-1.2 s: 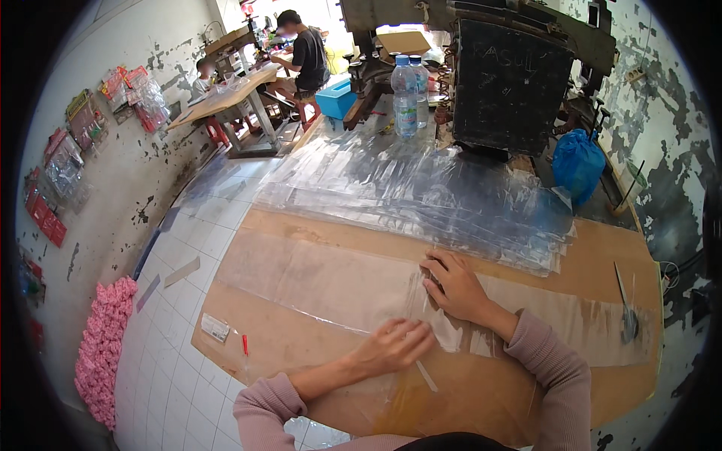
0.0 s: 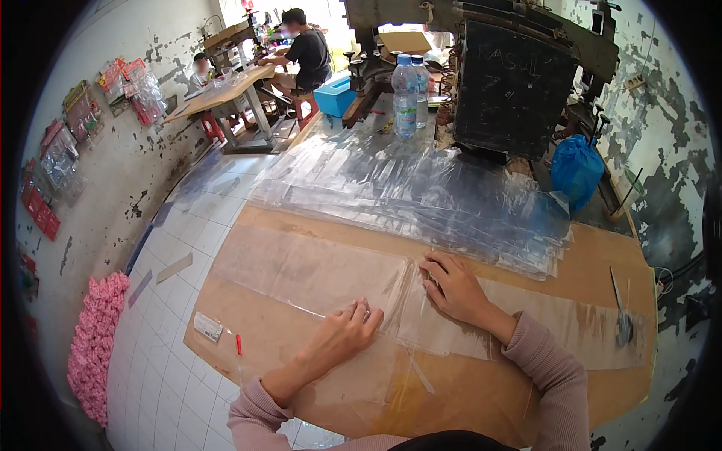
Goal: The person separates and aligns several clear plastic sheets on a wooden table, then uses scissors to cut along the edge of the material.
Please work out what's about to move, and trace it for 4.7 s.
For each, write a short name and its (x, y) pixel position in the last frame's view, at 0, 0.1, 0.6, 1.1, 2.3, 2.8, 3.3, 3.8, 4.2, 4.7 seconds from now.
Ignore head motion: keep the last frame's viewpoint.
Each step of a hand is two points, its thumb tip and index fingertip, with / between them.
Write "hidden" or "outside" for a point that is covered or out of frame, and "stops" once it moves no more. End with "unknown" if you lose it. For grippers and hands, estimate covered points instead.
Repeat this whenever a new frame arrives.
left hand: (367, 321)/(368, 312) (367, 320)/(368, 312) (360, 319)/(364, 307) (354, 313)/(357, 305) (371, 325)/(382, 317) (370, 324)/(371, 322) (337, 309)/(339, 302) stops

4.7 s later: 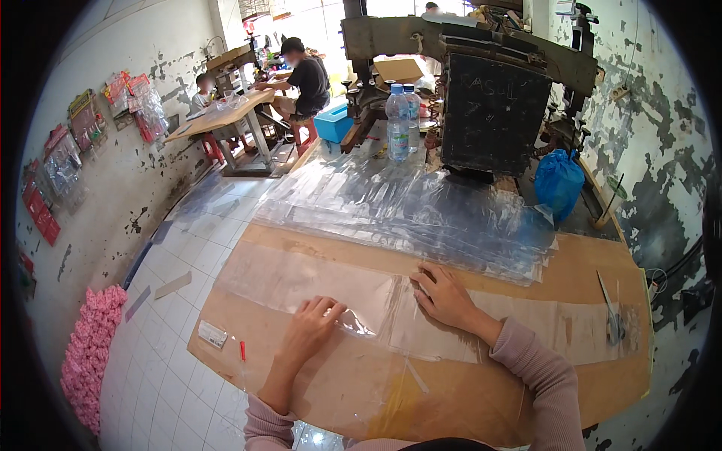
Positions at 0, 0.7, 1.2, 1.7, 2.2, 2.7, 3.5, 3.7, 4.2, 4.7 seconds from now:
long clear plastic sheet: (343, 297) (342, 293) (342, 294) (349, 295) (333, 289) (332, 288) (328, 303) (323, 302) (334, 287) (329, 280)
left hand: (335, 316)/(340, 309) (328, 312)/(328, 307) (322, 312)/(324, 310) (338, 326)/(341, 316) (354, 323)/(361, 310) (344, 324)/(347, 316) (344, 344)/(351, 330) (339, 343)/(344, 335) (286, 300)/(283, 290) (341, 306)/(344, 298)
right hand: (419, 290)/(417, 275) (421, 290)/(418, 274) (419, 291)/(417, 275) (425, 283)/(422, 270) (361, 283)/(360, 266) (345, 283)/(341, 268) (335, 284)/(335, 268) (339, 269)/(337, 257) (372, 288)/(367, 269) (370, 282)/(366, 264)

